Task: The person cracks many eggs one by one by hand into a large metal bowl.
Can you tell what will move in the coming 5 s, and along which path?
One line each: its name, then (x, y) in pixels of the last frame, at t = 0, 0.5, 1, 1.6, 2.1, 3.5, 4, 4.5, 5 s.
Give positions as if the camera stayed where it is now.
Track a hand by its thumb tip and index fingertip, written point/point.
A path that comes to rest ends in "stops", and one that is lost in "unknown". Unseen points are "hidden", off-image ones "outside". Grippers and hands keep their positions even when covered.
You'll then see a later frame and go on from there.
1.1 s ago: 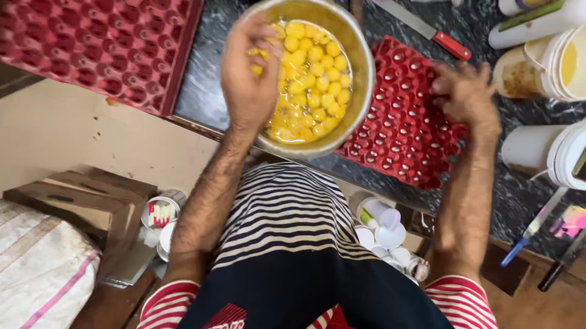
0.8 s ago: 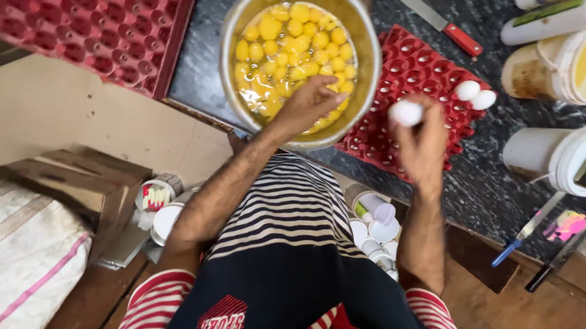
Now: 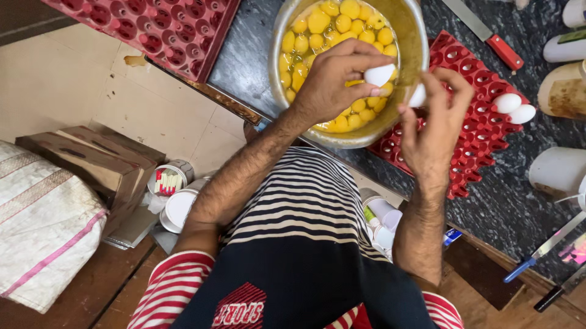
white egg: (381, 76) (395, 61) hidden hidden hidden hidden hidden hidden hidden
white egg: (522, 114) (522, 114) (478, 116) (435, 119) (391, 90) hidden hidden hidden hidden
white egg: (507, 102) (507, 102) (507, 102) (507, 102) (507, 102) hidden (457, 104) (388, 88) (391, 58)
left hand: (376, 94)/(387, 60) (392, 64)/(398, 24) (352, 13)/outside (384, 92)/(384, 86) (392, 101)/(400, 72) unknown
right hand: (399, 105)/(419, 75) (397, 86)/(418, 65) (539, 82)/(572, 84) (423, 125)/(446, 109) (387, 100)/(404, 75) (542, 34)/(582, 9) (453, 111)/(473, 102) (389, 102)/(404, 74) (387, 95)/(401, 67)

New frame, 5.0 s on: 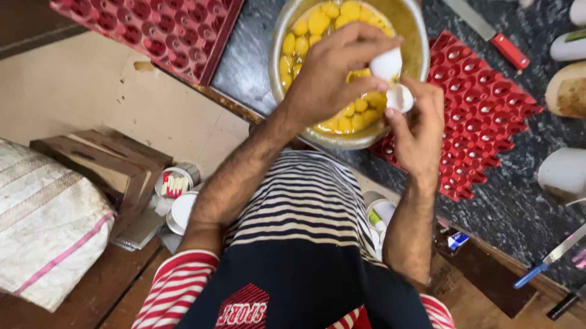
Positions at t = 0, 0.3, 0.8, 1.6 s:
white egg: (390, 75) (399, 77) (374, 76) (383, 71)
left hand: (383, 86)/(395, 41) (381, 91)/(395, 46) (369, 96)/(378, 56) (385, 84)/(392, 37)
right hand: (388, 108)/(401, 81) (389, 107)/(412, 82) (379, 106)/(386, 92) (381, 93)/(392, 87)

